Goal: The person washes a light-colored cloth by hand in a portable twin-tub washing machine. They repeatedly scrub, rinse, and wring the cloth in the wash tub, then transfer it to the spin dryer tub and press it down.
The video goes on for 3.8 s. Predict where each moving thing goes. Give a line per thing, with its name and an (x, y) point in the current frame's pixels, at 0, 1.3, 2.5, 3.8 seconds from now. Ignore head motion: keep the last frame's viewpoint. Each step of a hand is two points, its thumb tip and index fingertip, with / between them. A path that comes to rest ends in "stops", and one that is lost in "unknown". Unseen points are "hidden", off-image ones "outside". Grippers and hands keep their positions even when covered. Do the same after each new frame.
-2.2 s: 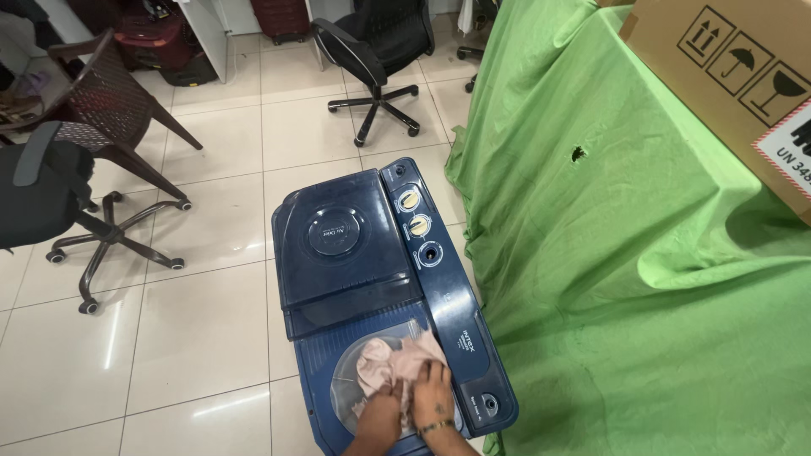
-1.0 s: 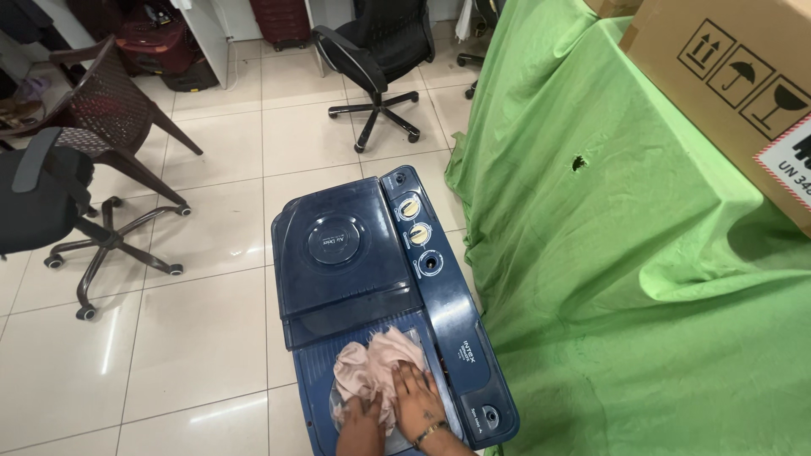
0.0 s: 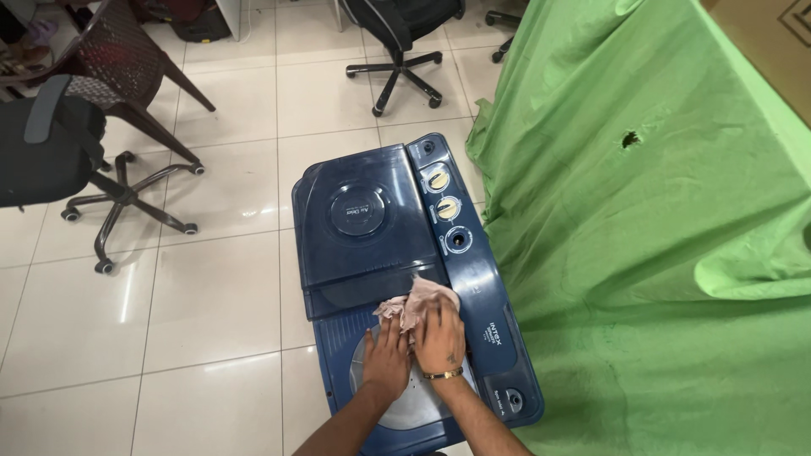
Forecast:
pale pink cloth: (417, 305) (367, 318) (328, 386) (439, 428)
left hand: (408, 354)/(402, 325) (357, 372)/(350, 337) outside/(354, 437) outside
right hand: (417, 319)/(430, 300) (360, 332)/(379, 319) (339, 428)/(339, 402) outside/(457, 446)

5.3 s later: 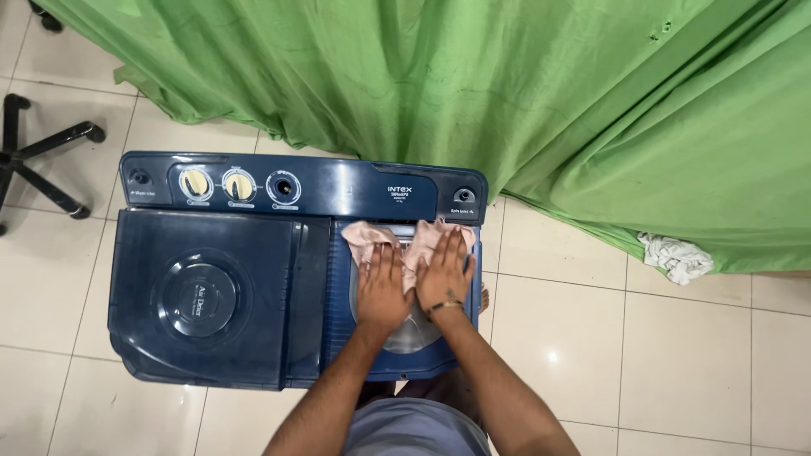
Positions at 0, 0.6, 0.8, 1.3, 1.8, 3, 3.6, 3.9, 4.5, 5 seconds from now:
pale pink cloth: (409, 247) (415, 295) (400, 308) (346, 296) (442, 303) (449, 244) (450, 301) (437, 359) (355, 389) (384, 379)
left hand: (413, 289)/(395, 245) (418, 350)/(404, 316) (397, 361)/(392, 333) (348, 347)/(345, 329) (445, 344)/(444, 328) (464, 271)/(461, 248) (466, 336)/(462, 315) (438, 398)/(441, 377) (363, 433)/(358, 404) (403, 406)/(392, 381)
right hand: (422, 261)/(449, 233) (422, 322)/(438, 286) (410, 336)/(422, 297) (353, 317)/(353, 279) (459, 325)/(456, 284) (471, 252)/(468, 260) (473, 304)/(469, 313) (461, 364)/(457, 361) (375, 391)/(362, 393) (410, 372)/(414, 372)

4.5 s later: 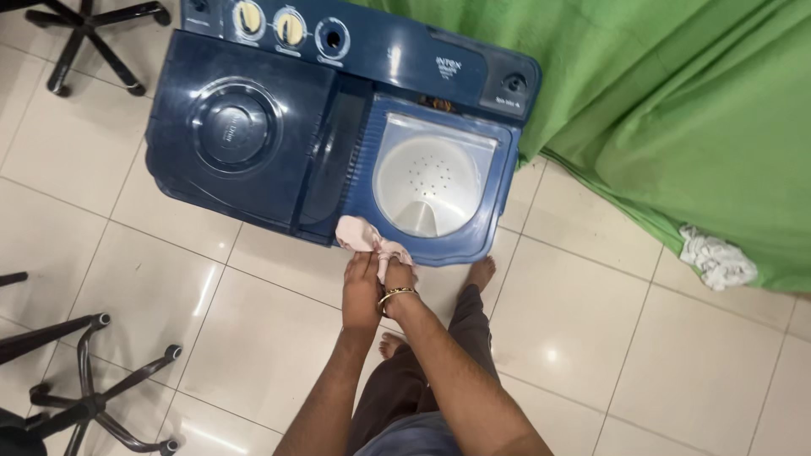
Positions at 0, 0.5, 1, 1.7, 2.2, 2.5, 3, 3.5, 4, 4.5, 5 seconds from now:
pale pink cloth: (375, 244) (406, 234) (361, 194) (370, 142) (356, 197) (365, 210) (380, 217) (460, 15) (468, 3) (444, 3) (465, 8)
clear plastic spin tub lid: (432, 176) (432, 176) (432, 176) (432, 176) (432, 176) (432, 176) (435, 168) (451, 74) (444, 65) (463, 70) (463, 70)
left hand: (376, 280)/(376, 251) (422, 255)/(414, 228) (389, 215)/(373, 207) (409, 161)/(375, 147) (394, 249)/(377, 236) (404, 248)/(391, 239) (422, 241)/(414, 238) (473, 65)/(463, 58) (455, 60)/(442, 13) (452, 74)/(433, 22) (496, 89)/(474, 54)
right hand: (394, 256)/(381, 257) (434, 238)/(437, 242) (376, 178)/(370, 167) (392, 117)/(378, 97) (361, 215)/(353, 203) (382, 225)/(365, 218) (400, 244)/(386, 233) (478, 34)/(467, 18) (467, 58)/(466, 22) (451, 33)/(451, 8) (490, 30)/(484, 6)

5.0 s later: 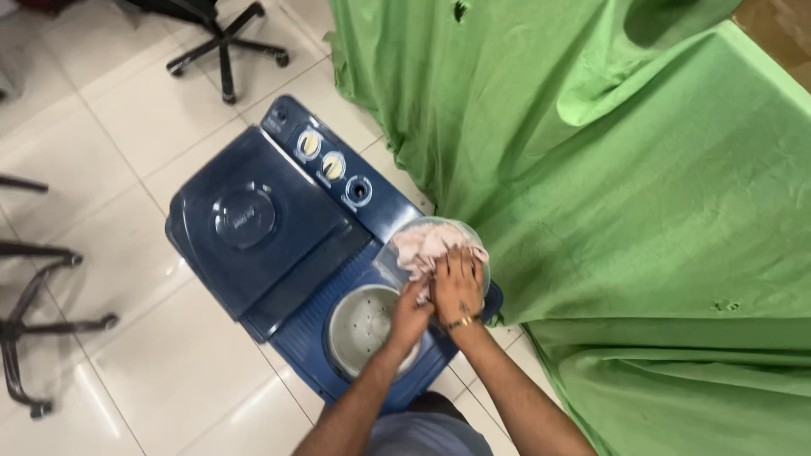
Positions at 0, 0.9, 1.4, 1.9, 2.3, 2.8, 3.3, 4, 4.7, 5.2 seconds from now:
pale pink cloth: (433, 248) (432, 264) (436, 265) (434, 254) (440, 253) (439, 254) (433, 238) (389, 253) (402, 290) (422, 315)
left hand: (429, 308)/(428, 275) (435, 315)/(432, 280) (442, 316)/(428, 277) (444, 283)/(440, 262) (438, 278)/(441, 267) (438, 276)/(433, 261) (425, 268)/(423, 248) (395, 275)/(391, 261) (419, 316)/(414, 298) (429, 346)/(432, 342)
right hand: (438, 275)/(443, 259) (442, 297)/(441, 268) (448, 299)/(449, 265) (455, 285)/(453, 260) (452, 282)/(456, 253) (451, 282)/(450, 257) (434, 267)/(435, 240) (402, 279)/(393, 256) (418, 321)/(408, 300) (430, 352)/(424, 330)

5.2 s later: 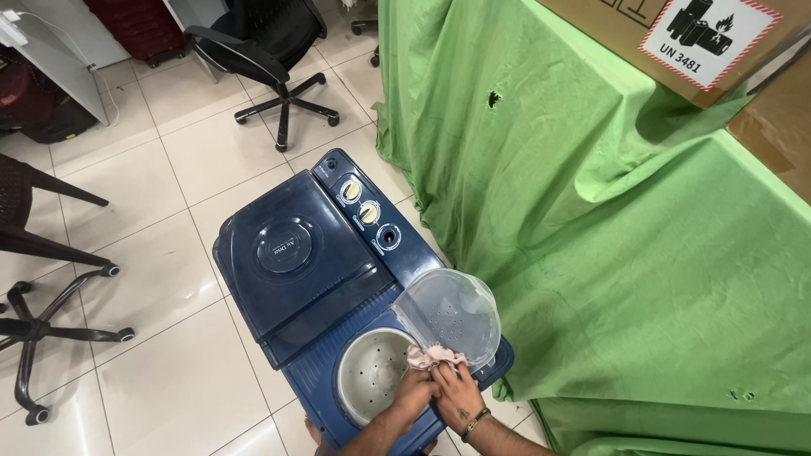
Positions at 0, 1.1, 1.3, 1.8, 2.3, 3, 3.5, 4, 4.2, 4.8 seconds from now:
pale pink cloth: (435, 358) (469, 305) (453, 307) (444, 302) (448, 294) (422, 304) (430, 290) (409, 296) (406, 306) (436, 348)
left hand: (436, 392)/(440, 388) (458, 336)/(461, 311) (449, 332)/(433, 307) (441, 324)/(414, 309) (445, 310)/(423, 287) (429, 322)/(424, 307) (429, 303)/(422, 280) (411, 308)/(406, 301) (406, 323)/(407, 312) (436, 371)/(438, 362)
right hand: (437, 398)/(434, 375) (472, 340)/(471, 312) (459, 346)/(453, 319) (457, 334)/(460, 310) (452, 336)/(459, 310) (429, 339)/(429, 314) (438, 321)/(437, 297) (416, 327)/(411, 303) (417, 333)/(409, 312) (444, 382)/(440, 357)

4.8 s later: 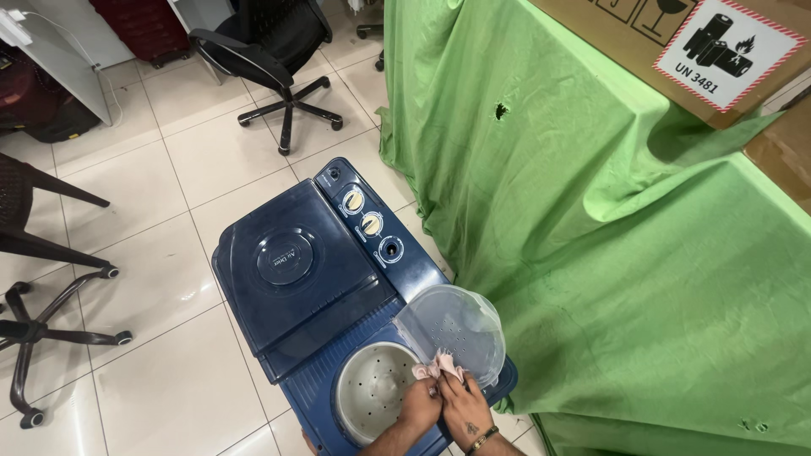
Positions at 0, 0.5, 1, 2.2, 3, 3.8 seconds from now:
pale pink cloth: (438, 369) (461, 364) (419, 313) (436, 329) (445, 302) (471, 312)
left hand: (438, 392)/(440, 383) (473, 398)/(470, 372) (441, 341)/(420, 313) (432, 353)/(420, 325) (444, 334)/(443, 301) (468, 353)/(476, 319)
right hand: (446, 405)/(443, 378) (479, 400)/(474, 367) (439, 345)/(429, 313) (443, 361)/(436, 333) (449, 335)/(452, 302) (481, 355)/(492, 321)

